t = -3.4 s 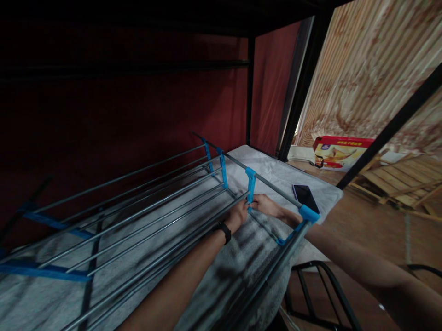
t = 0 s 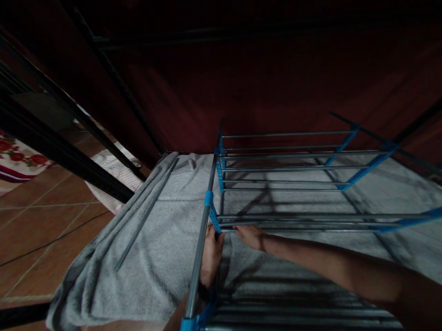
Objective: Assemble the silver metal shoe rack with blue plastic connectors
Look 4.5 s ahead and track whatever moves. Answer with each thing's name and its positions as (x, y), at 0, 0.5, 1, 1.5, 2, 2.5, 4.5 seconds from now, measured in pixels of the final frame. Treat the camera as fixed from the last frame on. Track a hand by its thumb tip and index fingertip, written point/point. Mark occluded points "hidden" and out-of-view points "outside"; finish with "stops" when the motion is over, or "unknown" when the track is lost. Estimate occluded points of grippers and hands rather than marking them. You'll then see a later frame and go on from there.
silver shoe rack with blue connectors: (297, 216) (297, 218) (295, 216) (286, 215) (282, 213) (284, 211) (285, 214)
thin silver metal rod: (297, 229) (296, 230) (297, 230) (288, 228) (287, 227) (287, 226) (303, 234)
left hand: (224, 232)/(223, 227) (223, 232)/(224, 226) (222, 231)/(223, 227) (223, 230)/(221, 228) (222, 230)/(220, 230) (224, 230)/(222, 231) (228, 219)/(219, 218)
right hand: (236, 234)/(231, 231) (236, 234)/(230, 232) (234, 234)/(230, 232) (241, 235)/(236, 234) (238, 234)/(238, 234) (258, 245)/(246, 238) (387, 215)/(379, 217)

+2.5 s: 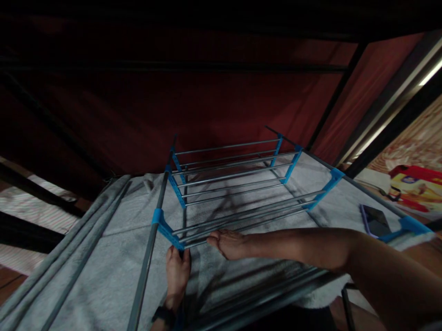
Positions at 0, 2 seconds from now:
left hand: (187, 249)/(186, 251) (181, 235)/(174, 238)
right hand: (221, 253)/(210, 250) (305, 198)/(302, 201)

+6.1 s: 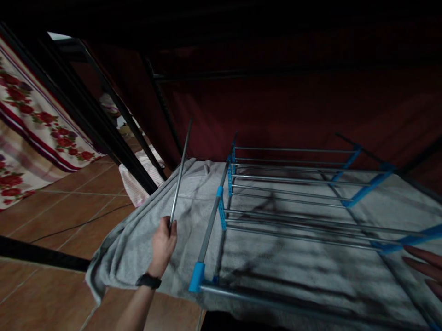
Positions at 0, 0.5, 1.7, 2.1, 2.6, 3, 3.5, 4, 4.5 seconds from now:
thin silver metal rod: (180, 175) (271, 183) (296, 218) (312, 222) (332, 225) stops
left hand: (175, 222)/(173, 220) (180, 222)/(184, 211) (215, 221)/(222, 206) (220, 212)/(227, 200) (208, 198)/(209, 193) (214, 201)/(215, 196) (215, 202)/(215, 198) stops

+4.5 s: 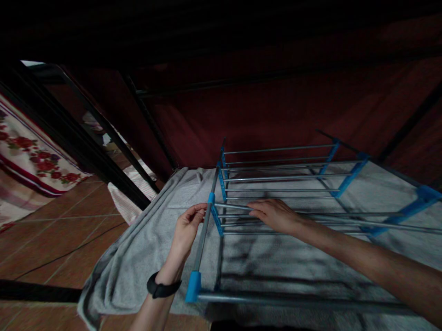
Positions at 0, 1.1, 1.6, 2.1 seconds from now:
thin silver metal rod: (321, 217) (308, 217) (296, 218) (296, 213)
left hand: (207, 211)/(208, 207) (202, 210)/(203, 205) (210, 216)/(214, 207) (224, 225)/(229, 218)
right hand: (251, 212)/(245, 210) (253, 207)/(249, 206) (246, 219)/(243, 219) (248, 222)/(245, 220)

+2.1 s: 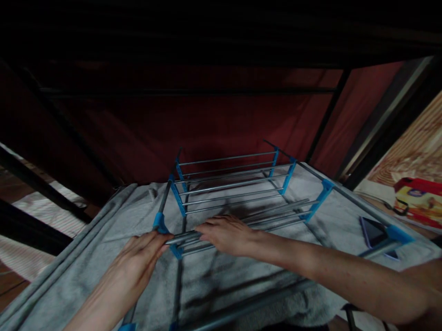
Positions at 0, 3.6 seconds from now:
thin silver metal rod: (245, 219) (249, 190)
left hand: (169, 252)/(178, 241) (252, 194)/(255, 193)
right hand: (201, 240)/(199, 238) (324, 174)/(318, 175)

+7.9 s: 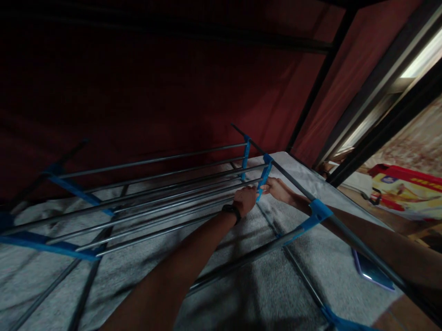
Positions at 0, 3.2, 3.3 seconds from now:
thin silver metal rod: (183, 211) (186, 224) (186, 225)
left hand: (259, 195)/(255, 194) (245, 204)/(246, 208) (245, 204)/(246, 207)

